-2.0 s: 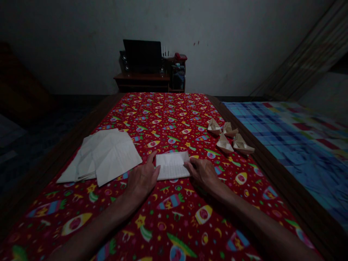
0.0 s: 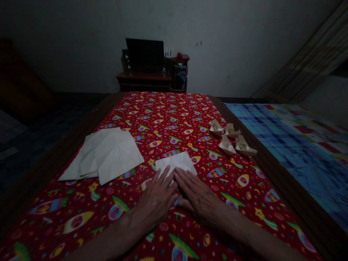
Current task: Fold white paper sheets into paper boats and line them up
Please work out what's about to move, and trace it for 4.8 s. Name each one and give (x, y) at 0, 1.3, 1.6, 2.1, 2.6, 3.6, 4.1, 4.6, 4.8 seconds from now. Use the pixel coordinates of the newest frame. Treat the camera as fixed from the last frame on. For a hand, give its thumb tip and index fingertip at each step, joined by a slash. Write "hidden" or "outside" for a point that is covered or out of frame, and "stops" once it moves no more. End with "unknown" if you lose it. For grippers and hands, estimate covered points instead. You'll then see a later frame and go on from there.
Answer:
white lined paper sheet: (176, 167) (175, 176) (180, 183) (179, 174) stops
left hand: (175, 195)/(180, 182) (158, 181)/(172, 172) (171, 195)/(178, 191) (168, 175)/(169, 178) (171, 169)/(167, 169) (183, 196)/(191, 182) (183, 197)/(187, 185) (171, 198)/(177, 182) (175, 196)/(181, 182)
right hand: (181, 200)/(176, 176) (181, 188)/(173, 185) (194, 193)/(187, 190) (193, 178)/(190, 182) (192, 173)/(195, 180) (192, 172)/(195, 179) (192, 190)/(183, 177) (190, 202)/(184, 183) (189, 201)/(183, 184)

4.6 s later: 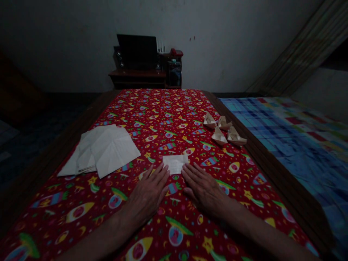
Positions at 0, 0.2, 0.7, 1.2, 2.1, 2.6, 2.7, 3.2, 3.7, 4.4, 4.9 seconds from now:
white lined paper sheet: (175, 165) (176, 165) (176, 164) (176, 164) (172, 159) stops
left hand: (168, 186)/(173, 172) (171, 185)/(177, 172) (168, 172)/(168, 174) (166, 168)/(168, 163) (163, 174)/(167, 172) (167, 172)/(165, 177) (166, 170)/(164, 175) (164, 167)/(163, 171) stops
right hand: (185, 189)/(180, 173) (185, 188)/(179, 173) (188, 165)/(190, 162) (184, 168)/(187, 170) (180, 171)/(179, 171) (181, 168)/(181, 171) (181, 167)/(181, 170) (183, 167)/(180, 168) (186, 170)/(179, 168) (185, 178)/(179, 171) (185, 177)/(179, 171)

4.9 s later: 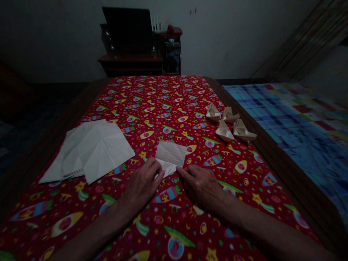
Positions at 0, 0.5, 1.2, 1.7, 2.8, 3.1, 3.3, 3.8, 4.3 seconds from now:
white lined paper sheet: (170, 157) (170, 158) (170, 157) (170, 158) (177, 163) (177, 163) (177, 167) (175, 166) (175, 165)
left hand: (163, 170)/(160, 174) (163, 170)/(161, 175) (167, 177)/(175, 169) (153, 189)/(166, 170) (164, 172)/(176, 167) (164, 178)/(177, 169) (160, 180)/(175, 170) (156, 190)/(173, 179) (155, 193)/(172, 180)
right hand: (185, 178)/(179, 171) (184, 178)/(178, 172) (186, 177)/(183, 173) (186, 176)/(182, 173) (196, 189)/(190, 182) (191, 173)/(182, 166) (186, 184)/(180, 180) (182, 178)/(182, 181) (182, 170)/(186, 174)

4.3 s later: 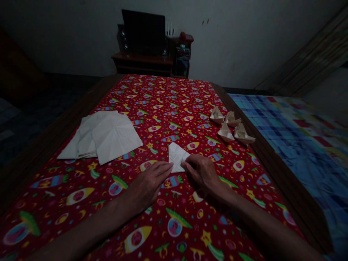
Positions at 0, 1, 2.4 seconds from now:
left hand: (158, 180)/(175, 170) (158, 184)/(178, 170) (157, 187)/(179, 173)

